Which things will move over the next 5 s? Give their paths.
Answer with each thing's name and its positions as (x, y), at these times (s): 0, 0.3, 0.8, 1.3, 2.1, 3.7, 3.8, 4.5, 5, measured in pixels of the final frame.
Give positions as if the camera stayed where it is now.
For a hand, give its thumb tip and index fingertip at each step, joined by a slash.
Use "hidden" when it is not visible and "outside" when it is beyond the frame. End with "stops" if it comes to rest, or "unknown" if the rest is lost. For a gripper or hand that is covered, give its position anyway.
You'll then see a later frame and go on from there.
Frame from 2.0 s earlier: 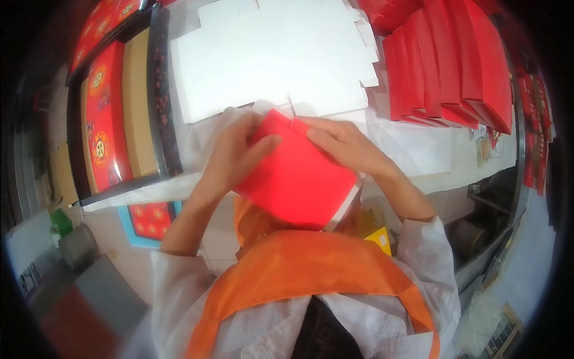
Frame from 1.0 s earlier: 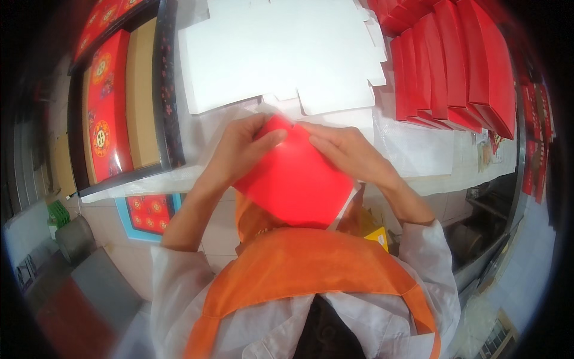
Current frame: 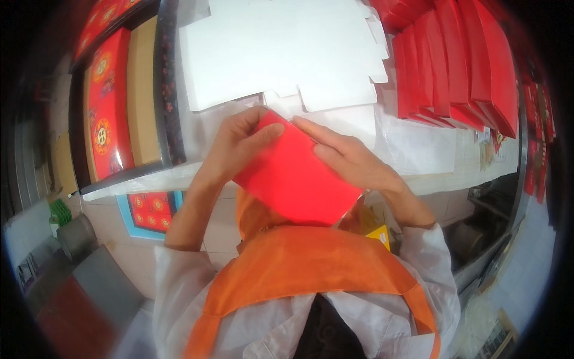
red cardboard box: (296, 171) (296, 174) (296, 168) (296, 179) (287, 34) (253, 74) stops
left hand: (282, 128)/(282, 133) (280, 134)/(278, 137) (278, 117)/(276, 121) (278, 118)/(271, 130) (308, 162)/(320, 138) (296, 124)/(286, 105) (293, 122)/(284, 103) (296, 125)/(282, 99) (291, 119)/(278, 96)
right hand: (319, 149)/(298, 124) (321, 151)/(298, 136) (328, 158)/(307, 132) (322, 150)/(300, 136) (337, 91)/(350, 57) (318, 117)/(316, 86) (318, 118)/(315, 87) (316, 123)/(313, 94) (313, 130)/(312, 97)

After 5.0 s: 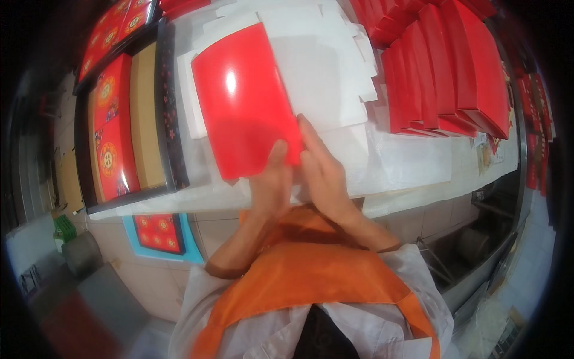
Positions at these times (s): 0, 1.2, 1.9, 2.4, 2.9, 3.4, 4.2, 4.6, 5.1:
red cardboard box: (245, 101) (324, 155) (318, 192) (316, 188) (316, 194) (319, 194) (323, 215) (245, 117) (259, 134)
pale blue-grey snack packet: hidden hidden hidden hidden hidden hidden (503, 145) (485, 132) (479, 149)
left hand: (284, 144)/(272, 122) (278, 240)/(285, 229) (278, 165)/(282, 166) (292, 164)/(283, 154) (281, 165)/(285, 170) (306, 177)/(296, 162) (284, 193)/(278, 161) (196, 134)/(183, 114) (206, 142)/(201, 138)
right hand: (305, 153)/(303, 121) (346, 139)/(369, 104) (349, 149)/(336, 145) (350, 148)/(356, 138) (347, 152)/(342, 151) (343, 147)/(334, 150) (340, 181)/(332, 173) (469, 132)/(481, 122) (488, 146)/(486, 138)

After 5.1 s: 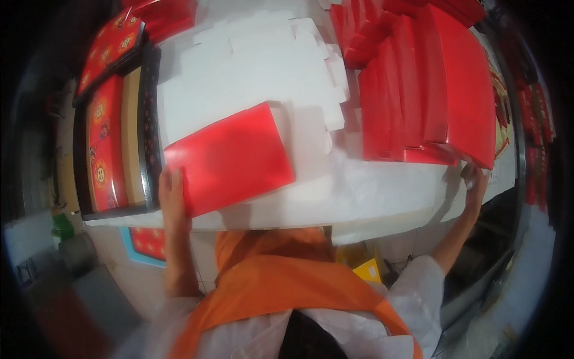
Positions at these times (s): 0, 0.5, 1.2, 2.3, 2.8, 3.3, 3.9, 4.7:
red cardboard box: (230, 160) (227, 172) (252, 173) (281, 228) (266, 227) (268, 226) (274, 224) (471, 78)
pale blue-grey snack packet: (469, 172) (254, 153) (266, 118) hidden hidden hidden hidden hidden
left hand: (179, 168)/(178, 161) (181, 189)/(169, 174) (208, 200)/(199, 184) (252, 196)/(248, 192) (243, 201)/(233, 188) (239, 199)/(241, 200) (255, 251)/(237, 213) (442, 177)/(445, 93)
right hand: (479, 168)/(479, 159) (283, 164)/(283, 122) (308, 122)/(305, 112) (326, 188)/(314, 181) (299, 193)/(305, 181) (301, 189)/(297, 192) (298, 217)/(304, 195) (491, 48)/(483, 33)

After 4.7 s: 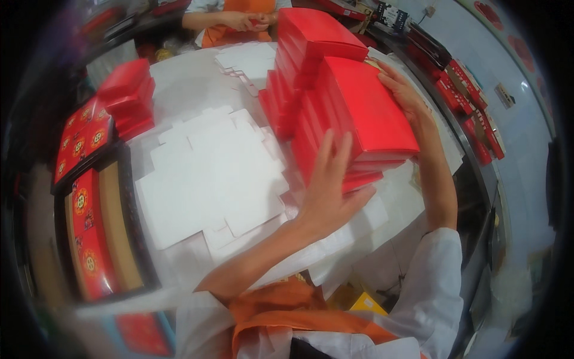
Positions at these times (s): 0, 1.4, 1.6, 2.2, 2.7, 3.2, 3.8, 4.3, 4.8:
red cardboard box with white inside: (211, 180) (199, 181) (184, 210) (246, 251) (257, 270) (256, 273) (254, 276) stops
left hand: (365, 187)/(342, 133) (155, 220)/(149, 207) (133, 264)/(130, 248) (200, 276)/(172, 230) (226, 263)/(219, 256) (230, 265)/(224, 258) (229, 262)/(224, 260) (230, 262)/(228, 261) (231, 263)/(231, 259)
right hand: (380, 72)/(373, 63) (245, 190)/(240, 167) (268, 171)/(272, 152) (282, 219)/(274, 206) (263, 238)/(257, 236) (249, 244)/(236, 238) (250, 250)/(235, 240) (251, 257)/(238, 248) (254, 261)/(240, 252)

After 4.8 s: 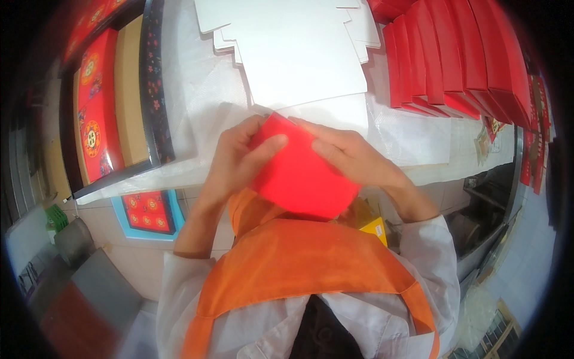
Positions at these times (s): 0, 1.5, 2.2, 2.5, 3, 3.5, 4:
red cardboard box with white inside: (302, 167) (269, 128) (248, 52) (251, 57) (245, 60) (250, 65) (249, 65)
left hand: (282, 139)/(280, 134) (309, 44)/(306, 22) (280, 103)/(267, 86) (282, 109)/(260, 81) (281, 114)/(273, 94) (286, 118)/(278, 98) (280, 115)/(269, 86)
right hand: (316, 145)/(296, 127) (323, 111)/(315, 81) (330, 69)/(308, 54) (313, 96)/(303, 67) (319, 95)/(304, 70) (320, 97)/(307, 74) (312, 121)/(310, 88)

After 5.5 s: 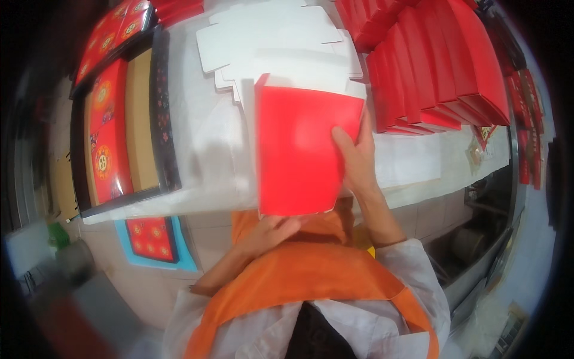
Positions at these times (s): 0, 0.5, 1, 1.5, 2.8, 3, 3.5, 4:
red cardboard box with white inside: (305, 148) (296, 181) (299, 177) (300, 179) (231, 116) (227, 132) (253, 135) (256, 158)
pale green snack packet: hidden hidden hidden hidden (459, 100) (459, 100) (450, 187) (329, 97)
left hand: (296, 221)/(302, 214) (260, 150)/(255, 131) (272, 163)/(257, 149) (276, 159)/(274, 149) (186, 127)/(179, 108) (196, 149)/(178, 126) (204, 143)/(188, 131) (211, 177)/(192, 166)
right hand: (332, 130)/(351, 98) (331, 160)/(334, 125) (335, 144)/(343, 135) (333, 146)/(329, 141) (470, 140)/(480, 143) (463, 140)/(476, 143) (459, 205)/(453, 175) (340, 96)/(355, 83)

